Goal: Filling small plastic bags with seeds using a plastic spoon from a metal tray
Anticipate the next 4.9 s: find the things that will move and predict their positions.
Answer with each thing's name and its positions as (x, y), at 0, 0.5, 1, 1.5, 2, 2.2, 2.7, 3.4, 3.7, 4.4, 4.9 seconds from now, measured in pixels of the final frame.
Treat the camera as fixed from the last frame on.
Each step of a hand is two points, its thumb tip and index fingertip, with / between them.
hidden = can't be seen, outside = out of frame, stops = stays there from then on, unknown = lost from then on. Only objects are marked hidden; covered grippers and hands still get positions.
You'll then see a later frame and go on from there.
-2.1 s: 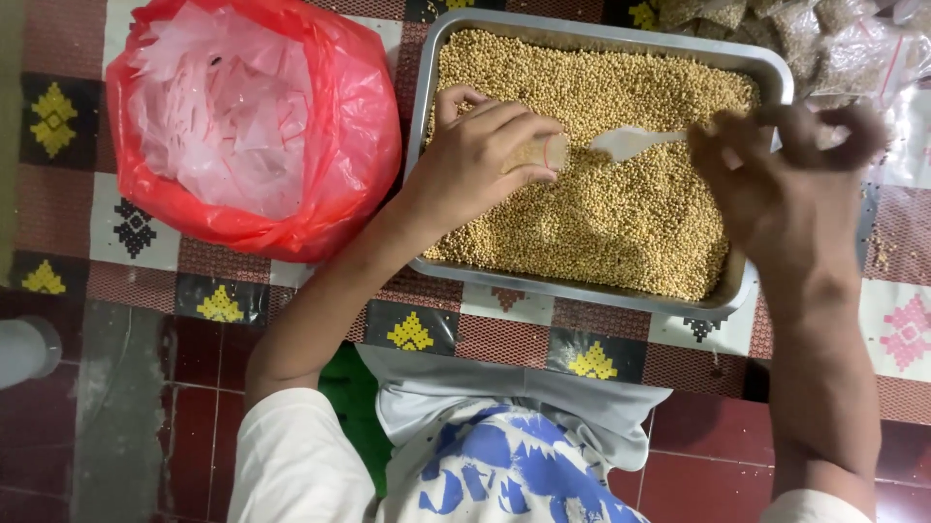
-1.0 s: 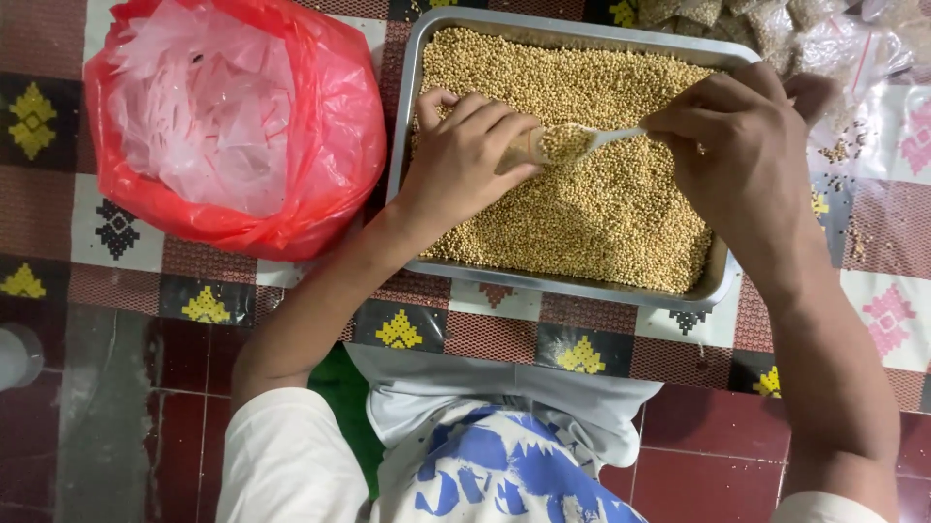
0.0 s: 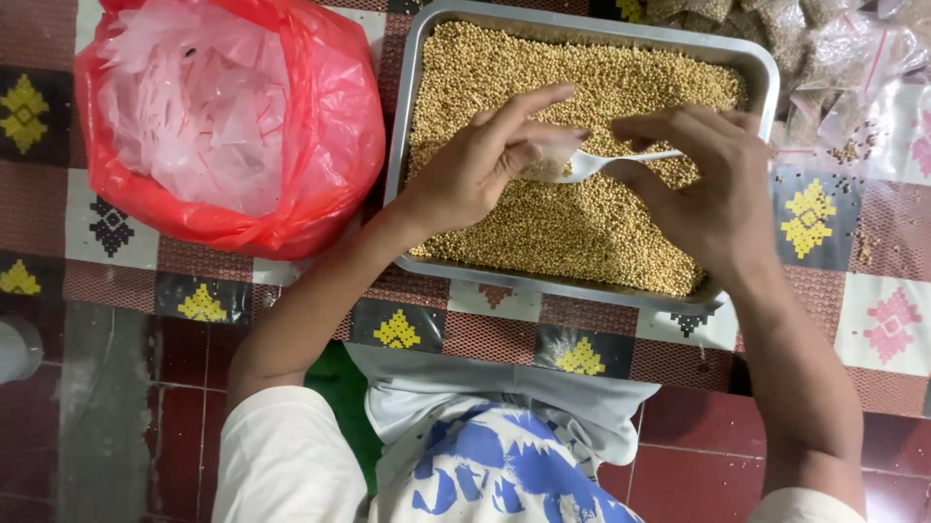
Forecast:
small clear zip bag: (544, 157) (561, 165) hidden hidden hidden hidden hidden hidden hidden hidden hidden
small clear zip bag: hidden hidden hidden hidden (458, 147) (573, 185) (585, 164) (580, 204) (575, 202) (570, 246) (534, 221)
left hand: (550, 156)/(570, 91) (559, 180)/(570, 124) (439, 139)/(440, 85) (258, 136)/(268, 110) (413, 150)/(423, 109) (573, 197)/(602, 125) (576, 182)/(569, 167) (602, 234)/(586, 163) (585, 222)/(583, 186) (583, 278)/(574, 228) (562, 247)/(565, 216)
right hand: (608, 170)/(617, 141) (578, 170)/(579, 172) (879, 1)/outside (802, 139)/(782, 133) (633, 193)/(646, 170) (573, 196)/(582, 171) (595, 189)/(617, 151) (600, 192)/(622, 199) (640, 196)/(631, 190) (562, 282)/(576, 261) (575, 259)/(576, 226)

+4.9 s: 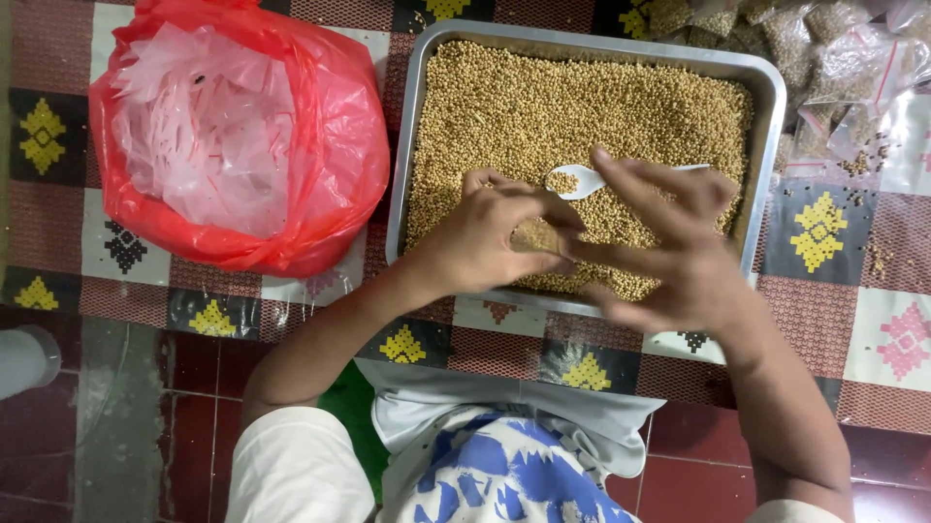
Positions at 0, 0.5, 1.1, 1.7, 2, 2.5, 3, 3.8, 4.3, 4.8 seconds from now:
white plastic spoon: (605, 177) (620, 179) (662, 79) (637, 127) (629, 148) (605, 158) (613, 191) (626, 202) stops
small clear zip bag: (540, 238) (517, 177) (497, 146) (507, 151) (521, 159) (522, 165) (537, 177) (588, 180) (584, 209) hidden
left hand: (569, 265)/(571, 234) (541, 213)/(538, 164) (521, 172)/(506, 123) (534, 176)/(520, 130) (553, 185)/(538, 142) (551, 197)/(538, 166) (562, 190)/(575, 114) (598, 195)/(596, 177) (594, 214)/(588, 198) (254, 136)/(258, 97)
right hand: (581, 279)/(582, 245) (630, 186)/(625, 171) (710, 94)/(694, 90) (684, 102)/(657, 119) (675, 129)/(645, 127) (646, 142)/(638, 157) (626, 176)/(610, 159) (608, 194)/(627, 182) (601, 199)/(608, 206) outside/(909, 19)

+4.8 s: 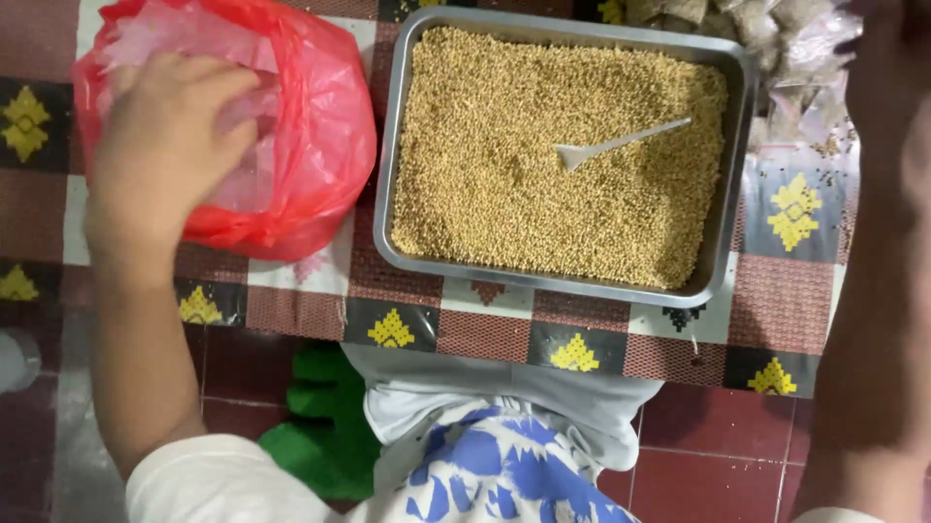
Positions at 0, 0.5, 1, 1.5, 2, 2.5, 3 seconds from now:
white plastic spoon: (620, 141) (620, 141) (620, 141) (620, 141) (620, 141) (601, 144) (588, 146)
small clear zip bag: hidden hidden (186, 67) (242, 67) (554, 144) (558, 159) (513, 140)
left hand: (244, 112)/(248, 73) (236, 109)/(242, 82) (143, 90)/(155, 75) (160, 63)/(152, 38) (513, 129)/(491, 69) (585, 190)/(587, 154) (533, 165)/(542, 126)
right hand: outside/(871, 5) (765, 138)/(749, 130) (742, 167)/(725, 159) (673, 178)/(659, 174) (592, 115)/(595, 115) (569, 157)/(625, 162) (633, 158)/(608, 147)

